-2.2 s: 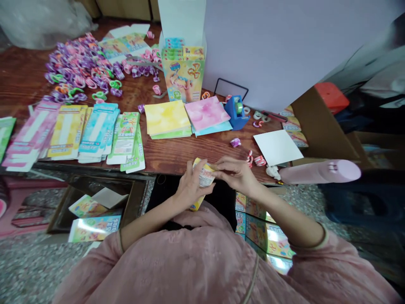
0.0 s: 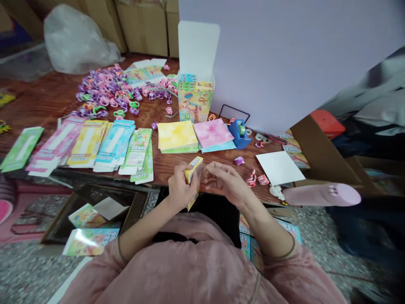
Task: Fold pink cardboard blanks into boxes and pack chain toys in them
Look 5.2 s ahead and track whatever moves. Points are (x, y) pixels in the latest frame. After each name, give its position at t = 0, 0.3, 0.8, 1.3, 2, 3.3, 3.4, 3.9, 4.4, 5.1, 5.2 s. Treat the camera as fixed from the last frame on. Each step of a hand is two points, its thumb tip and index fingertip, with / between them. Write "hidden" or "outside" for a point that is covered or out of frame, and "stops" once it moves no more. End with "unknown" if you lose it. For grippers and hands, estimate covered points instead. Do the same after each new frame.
small yellow toy box: (194, 178) (197, 174) (201, 176) (195, 183) (199, 170) (205, 66) (204, 70) (203, 82) (202, 86) hidden hidden
left hand: (195, 173)/(190, 169) (199, 176)/(197, 171) (201, 181)/(200, 174) (191, 169)/(195, 162) (174, 146)/(176, 149) (189, 94)/(190, 96) (188, 94)/(190, 95) (187, 86)/(189, 86) (188, 86)/(189, 85) (161, 154)/(162, 152) (156, 163)/(155, 159)
right hand: (206, 169)/(209, 177) (201, 168)/(205, 176) (197, 170)/(206, 182) (195, 179)/(202, 187) (214, 183)/(205, 171) (190, 45)/(203, 46) (193, 59)/(202, 56) (206, 78)/(204, 82) (205, 89)/(200, 89) (215, 166)/(216, 169) (214, 180)/(215, 182)

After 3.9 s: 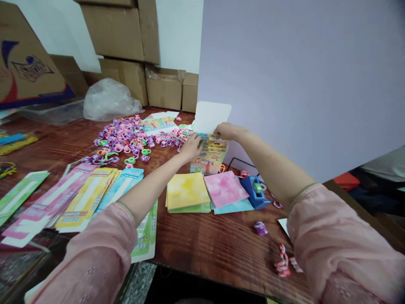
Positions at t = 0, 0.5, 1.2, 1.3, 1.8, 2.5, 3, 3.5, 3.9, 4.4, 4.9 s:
left hand: (201, 144)/(203, 144) (202, 145)/(203, 144) (169, 218)/(169, 214) (161, 229)/(160, 223) (157, 234)/(156, 229) (155, 234)/(156, 230) stops
right hand: (219, 138)/(216, 140) (217, 146)/(212, 144) (239, 252)/(239, 252) (237, 270)/(237, 269) (230, 266)/(231, 270) (234, 265)/(230, 261) (231, 266)/(231, 271) (235, 266)/(229, 266) (236, 272)/(232, 273) (238, 273)/(232, 271) (236, 276)/(231, 272)

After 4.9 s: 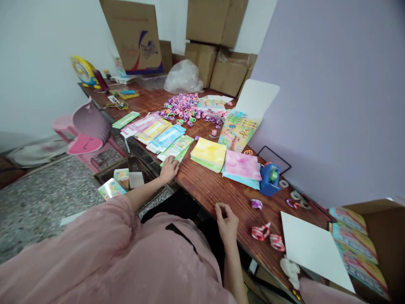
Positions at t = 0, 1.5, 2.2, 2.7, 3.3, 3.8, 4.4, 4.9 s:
left hand: (177, 165)/(180, 164) (167, 145)/(166, 139) (174, 146)/(166, 138) (173, 147)/(167, 138) (173, 147)/(167, 137) (170, 145)/(166, 137) stops

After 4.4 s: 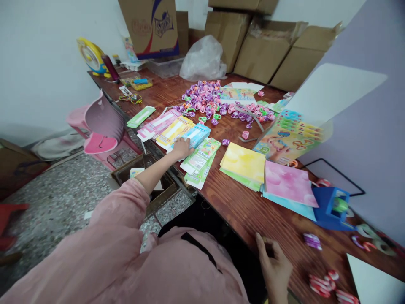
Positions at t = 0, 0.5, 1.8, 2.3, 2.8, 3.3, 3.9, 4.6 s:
left hand: (193, 149)/(187, 142) (193, 148)/(187, 141) (192, 150)/(186, 140) (185, 143)/(183, 137) (187, 144)/(184, 140) (195, 150)/(187, 140) stops

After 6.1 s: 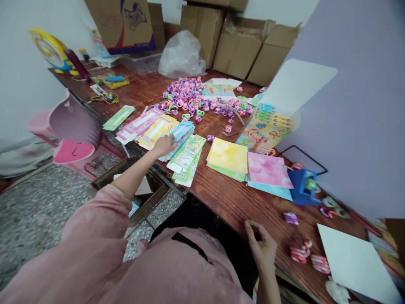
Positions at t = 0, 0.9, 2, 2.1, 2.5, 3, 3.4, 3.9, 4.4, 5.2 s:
left hand: (175, 143)/(171, 138) (180, 147)/(172, 140) (177, 147)/(173, 141) (177, 146)/(173, 140) (177, 145)/(172, 139) (177, 147)/(171, 140) (178, 149)/(172, 141) (178, 149)/(172, 141) (179, 149)/(173, 142) (146, 136)/(136, 123)
right hand: (246, 224)/(245, 223) (247, 221)/(246, 230) (245, 223)/(245, 230) (245, 222)/(247, 232) (246, 222)/(249, 235) (246, 222)/(243, 227) (246, 223)/(243, 226) (245, 223)/(244, 226) (245, 224)/(244, 226) (246, 224)/(248, 225)

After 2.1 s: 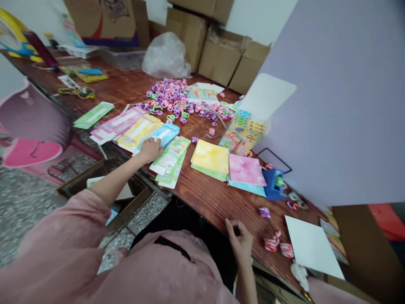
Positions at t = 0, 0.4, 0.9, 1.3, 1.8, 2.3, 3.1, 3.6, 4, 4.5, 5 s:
left hand: (162, 147)/(157, 142) (162, 146)/(157, 140) (162, 149)/(156, 141) (162, 150)/(157, 142) (162, 151)/(157, 143) (164, 151)/(158, 144) (128, 136)/(117, 122) (129, 132)/(118, 114) (131, 134)/(120, 112) (128, 130)/(117, 112) (125, 121)/(118, 116)

